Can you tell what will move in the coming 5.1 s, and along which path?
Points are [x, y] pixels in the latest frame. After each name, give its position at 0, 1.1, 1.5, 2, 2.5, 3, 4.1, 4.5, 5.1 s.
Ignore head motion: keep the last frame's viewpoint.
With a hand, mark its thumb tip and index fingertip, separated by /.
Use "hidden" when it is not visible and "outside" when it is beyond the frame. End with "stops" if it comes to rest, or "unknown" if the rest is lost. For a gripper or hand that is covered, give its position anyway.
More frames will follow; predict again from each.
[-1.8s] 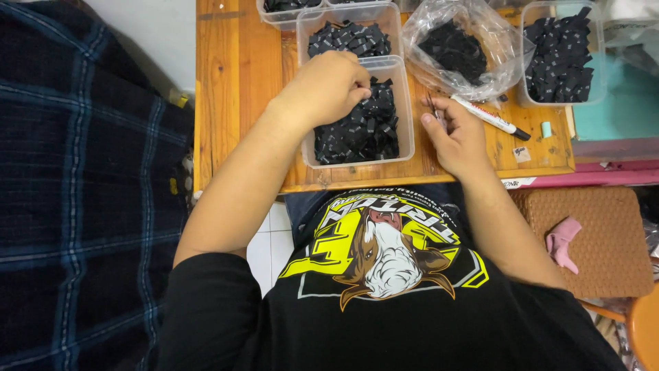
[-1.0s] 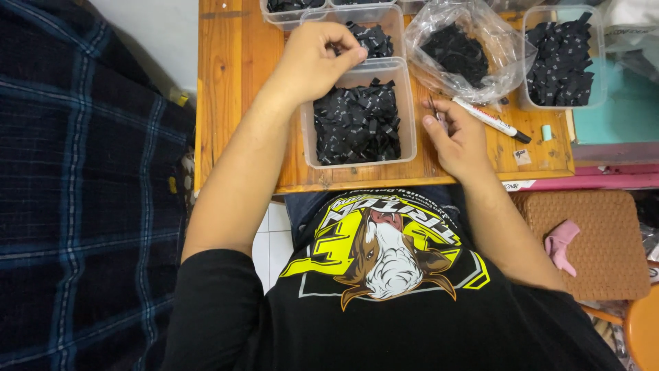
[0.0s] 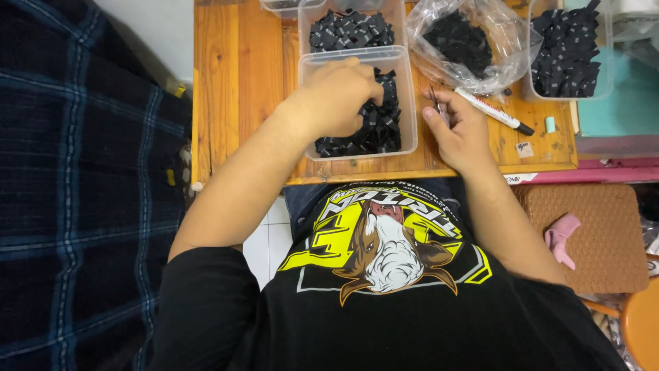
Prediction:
small black fabric label: hidden [371, 70] [364, 33] hidden hidden hidden hidden hidden hidden
left hand: [355, 118]/[377, 104] [374, 79]/[366, 85] [368, 35]/[358, 40] [361, 42]/[379, 18] [344, 109]/[373, 100] [353, 115]/[362, 105] [371, 119]/[381, 122] [369, 108]/[383, 105] [367, 132]/[365, 127]

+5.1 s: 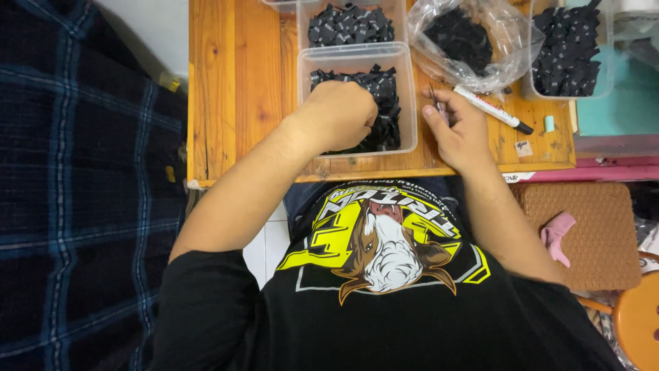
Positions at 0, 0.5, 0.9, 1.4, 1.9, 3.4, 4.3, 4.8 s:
small black fabric label: hidden [367, 94] [365, 64] [363, 27] hidden hidden hidden hidden
small black fabric label: hidden hidden hidden hidden hidden [369, 79] [373, 76] [360, 65]
left hand: [366, 130]/[364, 125] [367, 97]/[370, 94] [360, 68]/[362, 69] [352, 26]/[362, 28] [357, 112]/[370, 102] [372, 84]/[361, 90] [374, 90]/[362, 100] [361, 77]/[354, 88]
right hand: [426, 105]/[425, 92] [427, 110]/[426, 94] [426, 110]/[426, 95] [426, 111]/[424, 96] [425, 107]/[423, 93] [426, 112]/[435, 91] [382, 85]/[380, 82] [383, 62]/[385, 59]

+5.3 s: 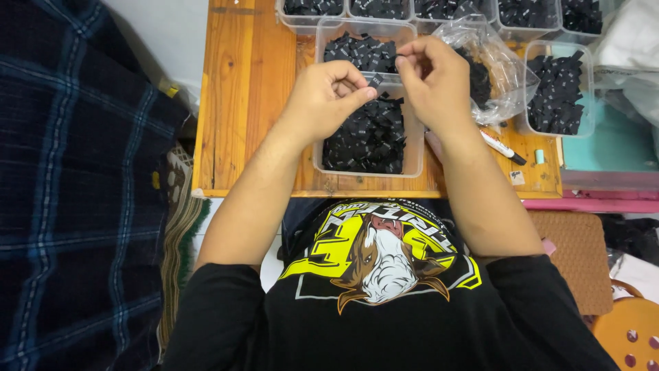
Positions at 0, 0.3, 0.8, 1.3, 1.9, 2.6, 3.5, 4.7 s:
left hand: [376, 92]/[364, 96] [377, 94]/[364, 96] [371, 95]/[373, 90] [369, 88]/[373, 57] [320, 45]/[323, 41] [339, 67]/[345, 70] [349, 79]/[349, 78] [351, 76]/[348, 81]
right hand: [403, 60]/[399, 55] [396, 69]/[385, 59] [387, 76]/[385, 76] [381, 79]/[384, 78] [382, 57]/[381, 32] [353, 123]/[354, 106] [363, 83]/[360, 84] [362, 79]/[363, 73]

